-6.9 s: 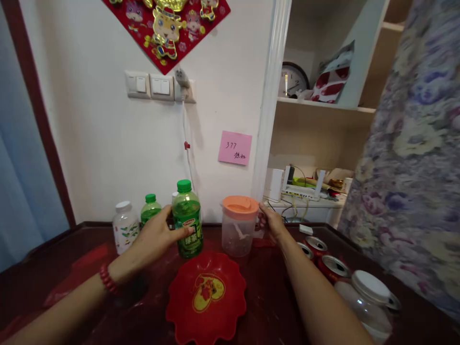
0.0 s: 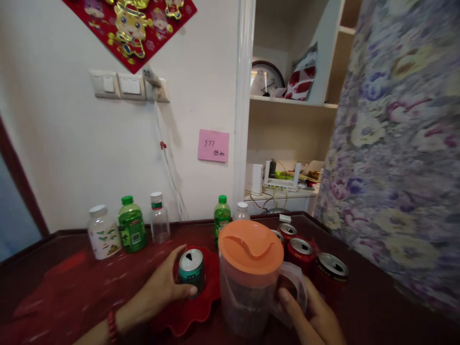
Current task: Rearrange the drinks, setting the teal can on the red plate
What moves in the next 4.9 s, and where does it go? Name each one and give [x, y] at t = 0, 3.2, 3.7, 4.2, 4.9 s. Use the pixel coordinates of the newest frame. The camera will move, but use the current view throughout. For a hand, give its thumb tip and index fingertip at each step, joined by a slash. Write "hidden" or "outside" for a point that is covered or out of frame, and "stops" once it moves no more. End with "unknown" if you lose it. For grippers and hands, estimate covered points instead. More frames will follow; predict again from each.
clear pitcher with orange lid: [250, 280] hidden [120, 302] [168, 283] [205, 269]
left hand: [195, 286]/[187, 246] [190, 300]/[192, 267] [193, 303]/[192, 269] stops

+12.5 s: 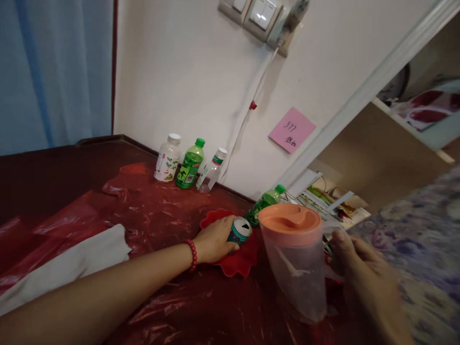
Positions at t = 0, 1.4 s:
clear pitcher with orange lid: [296, 259] [322, 265]
left hand: [237, 247]/[242, 223] [246, 237]/[246, 215]
right hand: [334, 232]/[328, 241] [382, 333]/[400, 331]

